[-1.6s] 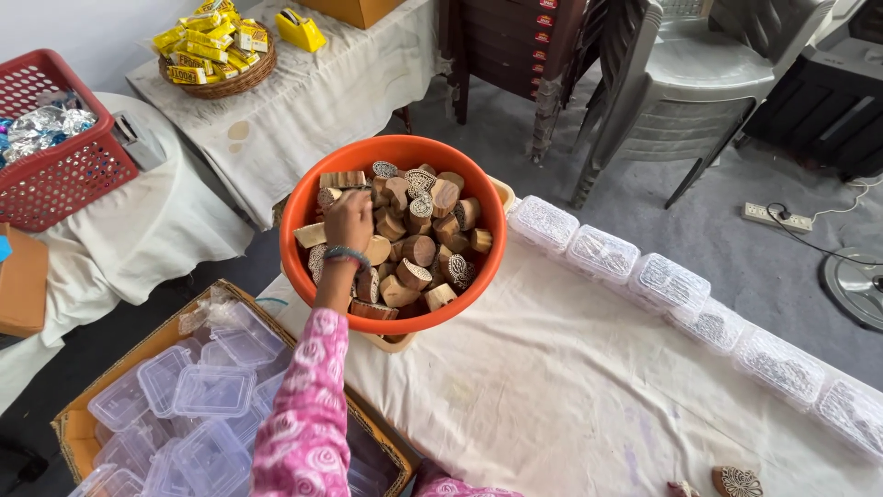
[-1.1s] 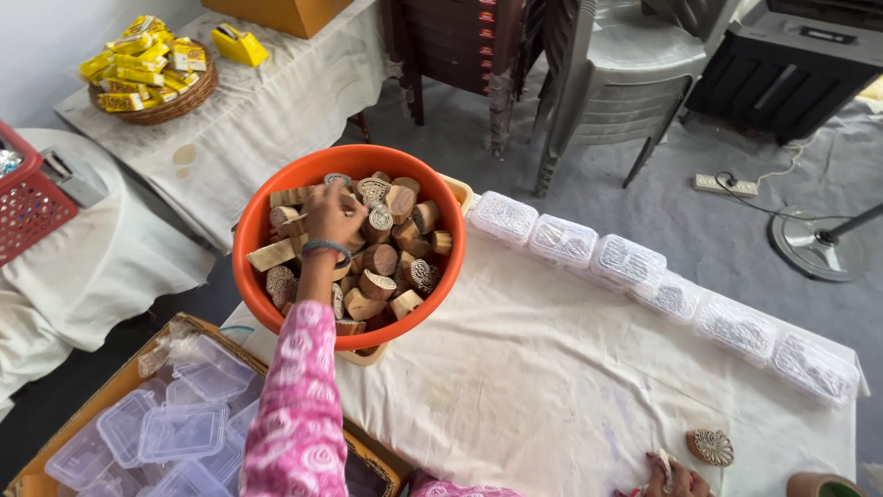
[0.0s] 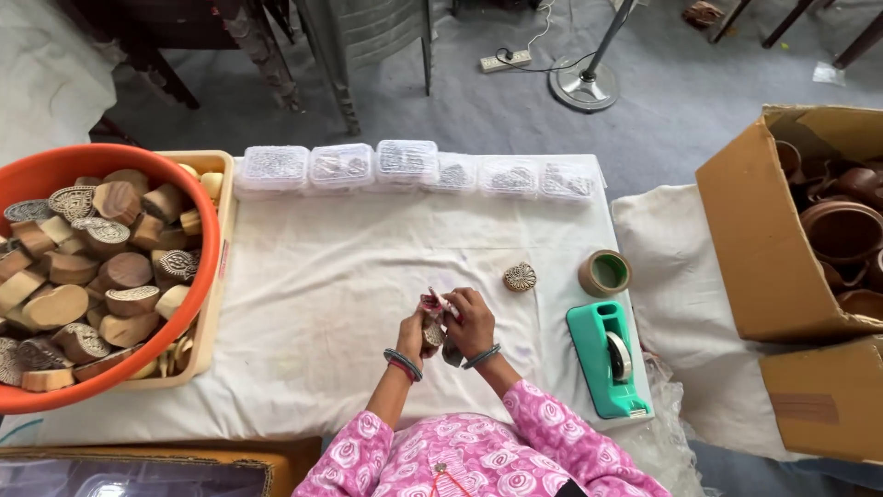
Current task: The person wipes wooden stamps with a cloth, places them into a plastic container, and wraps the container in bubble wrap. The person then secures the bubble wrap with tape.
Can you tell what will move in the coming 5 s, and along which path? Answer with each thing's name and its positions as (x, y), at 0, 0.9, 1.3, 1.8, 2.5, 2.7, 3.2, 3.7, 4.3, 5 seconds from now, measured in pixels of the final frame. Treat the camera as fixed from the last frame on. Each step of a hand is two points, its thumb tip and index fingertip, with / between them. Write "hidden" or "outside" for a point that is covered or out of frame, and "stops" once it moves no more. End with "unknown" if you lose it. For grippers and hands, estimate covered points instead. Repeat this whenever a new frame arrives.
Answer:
peacock-shaped carved wooden stamp: (433, 333) (437, 312) (436, 328) (451, 306) (445, 304) (444, 312) (439, 308) (440, 299) (440, 300) (439, 312)
red patterned cloth: (443, 309) (463, 352) (460, 332) (475, 321) (461, 320) (462, 307) (469, 297) (460, 308) (463, 318) (462, 323)
left hand: (420, 300)/(436, 312) (421, 286)/(438, 296) (434, 292)/(452, 303) (436, 294)/(453, 313) (442, 318)/(436, 304) (449, 322)/(441, 303) (435, 309)/(441, 308) (439, 304)/(444, 304) (443, 309)/(445, 310) (430, 299)/(430, 289)
right hand: (447, 315)/(444, 298) (459, 352)/(456, 330) (449, 324)/(447, 313) (463, 310)/(461, 303) (455, 320)/(451, 302) (461, 312)/(454, 295) (466, 279)/(460, 271) (462, 285)/(453, 289) (456, 297)/(451, 296) (452, 301)/(445, 302)

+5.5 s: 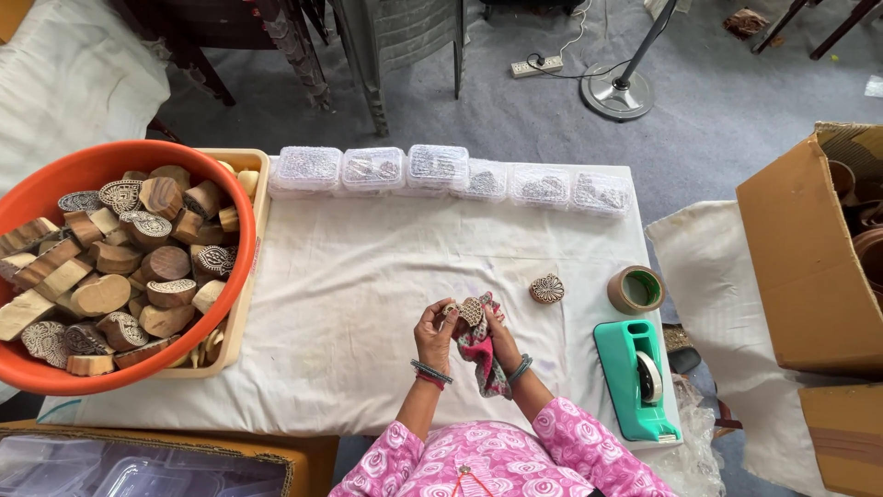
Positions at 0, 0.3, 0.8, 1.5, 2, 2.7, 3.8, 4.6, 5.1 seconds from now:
peacock-shaped carved wooden stamp: (468, 312) (466, 309) (450, 312) (438, 315) (465, 313) (470, 318) (465, 329) (476, 315) (484, 319)
red patterned cloth: (481, 345) (482, 346) (473, 336) (481, 358) (478, 310) (507, 332) (482, 348) (495, 335) (498, 341)
left hand: (455, 310)/(450, 300) (465, 315)/(448, 291) (459, 314)/(464, 311) (462, 322)/(438, 304) (461, 338)/(442, 294) (481, 336)/(466, 297) (465, 327)/(464, 319) (477, 325)/(471, 314) (475, 325)/(486, 317)
right hand: (489, 305)/(467, 310) (483, 308)/(465, 311) (464, 337)/(465, 318) (479, 337)/(472, 328) (470, 321)/(470, 301) (498, 327)/(502, 314) (481, 339)/(477, 320) (491, 333)/(493, 318) (505, 299)/(491, 295)

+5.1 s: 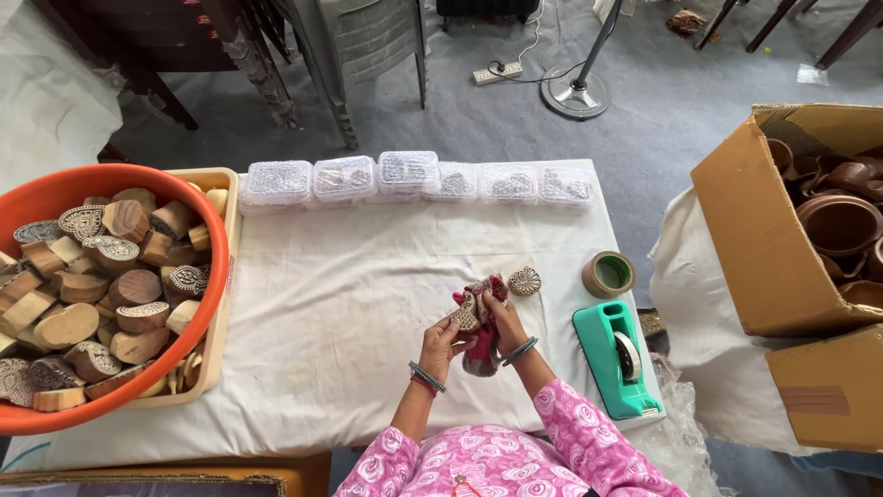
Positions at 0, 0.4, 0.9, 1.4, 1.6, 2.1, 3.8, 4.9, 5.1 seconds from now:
peacock-shaped carved wooden stamp: (466, 313) (472, 321) (452, 318) (472, 323) (488, 303) (499, 285) (488, 291) stops
red patterned cloth: (481, 331) (482, 338) (509, 336) (552, 336) (552, 336) (552, 336) hidden (528, 347) (528, 347)
clear plastic container with hinged lid: hidden hidden hidden hidden hidden hidden outside (426, 322) (428, 325)
left hand: (458, 319)/(468, 311) (466, 330)/(464, 310) (465, 330)/(450, 313) (480, 336)/(469, 313) (463, 349)/(450, 321) (414, 383)/(409, 371) outside (432, 345)/(390, 292) (429, 340)/(392, 293)
right hand: (485, 291)/(472, 289) (483, 303)/(475, 306) (500, 325)/(501, 329) (474, 330)/(478, 323) (490, 308)/(494, 305) (508, 292)/(513, 290) unknown

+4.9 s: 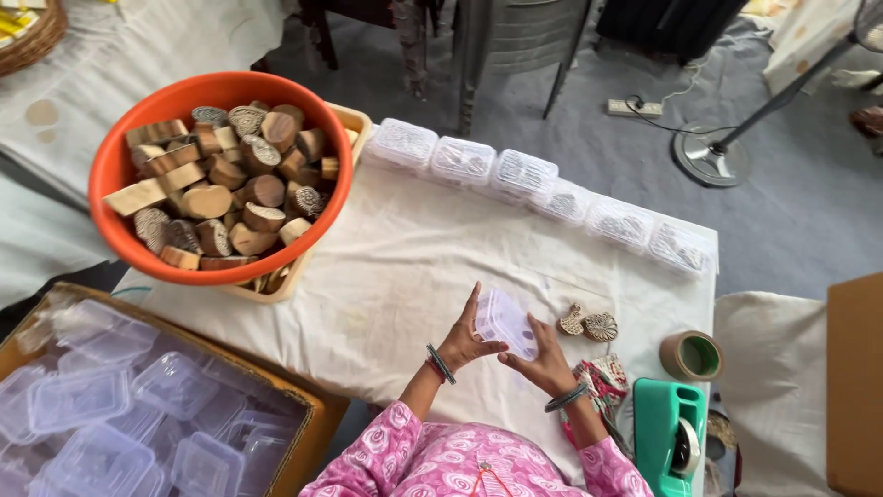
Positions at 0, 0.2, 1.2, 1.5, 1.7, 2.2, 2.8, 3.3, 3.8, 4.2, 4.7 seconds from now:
red patterned cloth: (600, 388) (600, 388) (594, 403) (561, 343) (524, 296) (496, 281) (519, 307) (523, 300) (540, 306) (488, 315) (499, 301)
clear plastic container with hinged lid: (504, 323) (505, 327) (506, 318) (512, 324) (515, 341) (504, 314) (493, 317) (503, 309) (498, 300) (508, 283) (505, 271)
left hand: (505, 347)/(479, 282) (503, 342)/(480, 284) (485, 287)/(491, 303) (502, 304)/(503, 306) (520, 326)/(511, 311) (498, 322)/(492, 296) (470, 310)/(490, 288) (478, 317)/(497, 294) (481, 291)/(485, 277) (481, 283)/(494, 284) (482, 275)/(489, 282)
right hand: (503, 362)/(535, 314) (505, 373)/(531, 313) (580, 425)/(573, 385) (569, 335)/(580, 310) (515, 308)/(526, 285) (494, 299)/(502, 276) (520, 316)/(535, 299) (518, 301)/(533, 290) (526, 315)/(544, 299) (480, 319)/(487, 304) (489, 299)/(501, 291)

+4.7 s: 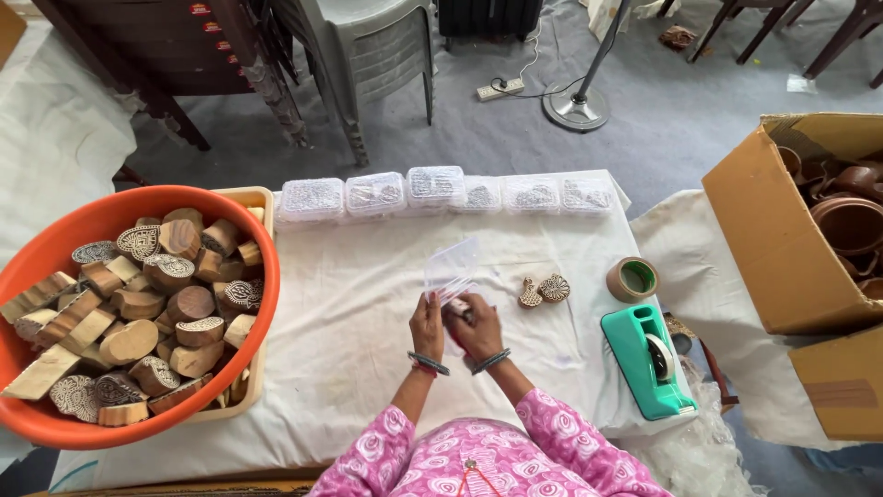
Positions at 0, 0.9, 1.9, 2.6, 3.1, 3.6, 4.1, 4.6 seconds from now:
red patterned cloth: (459, 312) (460, 365) (459, 332) (497, 331) (466, 332) (503, 329) (496, 315) (483, 343)
clear plastic container with hinged lid: (453, 280) (457, 281) (441, 275) (419, 281) (440, 288) (463, 297) (483, 289) (457, 265)
left hand: (433, 294)/(442, 297) (428, 283)/(436, 291) (418, 291)/(429, 292) (391, 295)/(409, 288) (412, 308)/(430, 302) (430, 294)/(443, 297) (455, 274)/(464, 272) (422, 267)/(427, 261)
right hand: (449, 313)/(456, 301) (438, 329)/(436, 331) (463, 320)/(459, 292) (499, 329)/(499, 312) (474, 337)/(468, 315) (520, 312)/(521, 293) (508, 286)/(493, 280) (503, 297)/(494, 290)

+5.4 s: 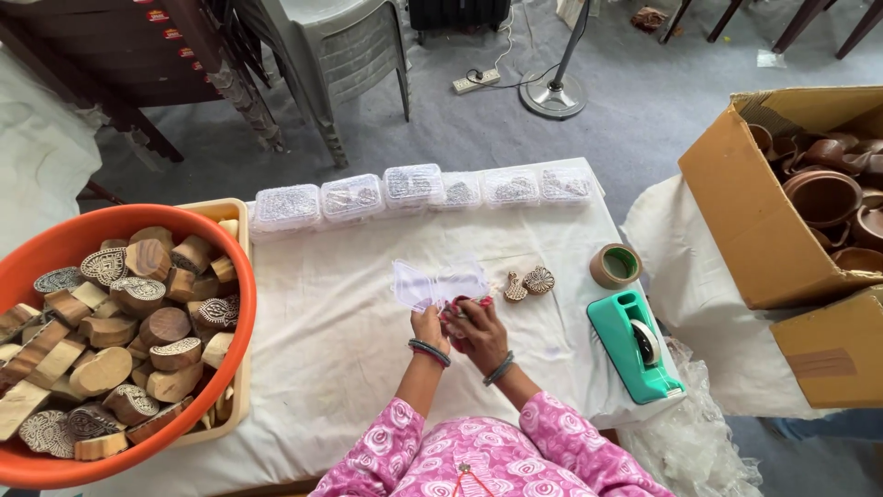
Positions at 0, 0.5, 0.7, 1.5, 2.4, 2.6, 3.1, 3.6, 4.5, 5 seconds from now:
red patterned cloth: (459, 318) (476, 314) (486, 303) (474, 307) (482, 306) (452, 304) (444, 309) (446, 314) (484, 350) (493, 338)
clear plastic container with hinged lid: (437, 286) (441, 289) (445, 288) (457, 314) (465, 324) (464, 325) (459, 311) (455, 314) (459, 321) (452, 325)
left hand: (437, 306)/(431, 290) (443, 308)/(440, 298) (448, 312)/(447, 300) (443, 305)/(425, 274) (457, 322)/(452, 310) (469, 330)/(455, 316) (448, 319)/(440, 304) (451, 334)/(442, 314) (444, 326)/(436, 309) (437, 314)/(442, 319)
right hand: (452, 329)/(450, 309) (483, 292)/(487, 278) (491, 281)/(503, 268) (474, 293)/(478, 279) (479, 296)/(485, 285) (458, 301)/(463, 288) (446, 314)/(447, 299) (453, 322)/(452, 310) (474, 328)/(477, 316) (489, 311)/(484, 303)

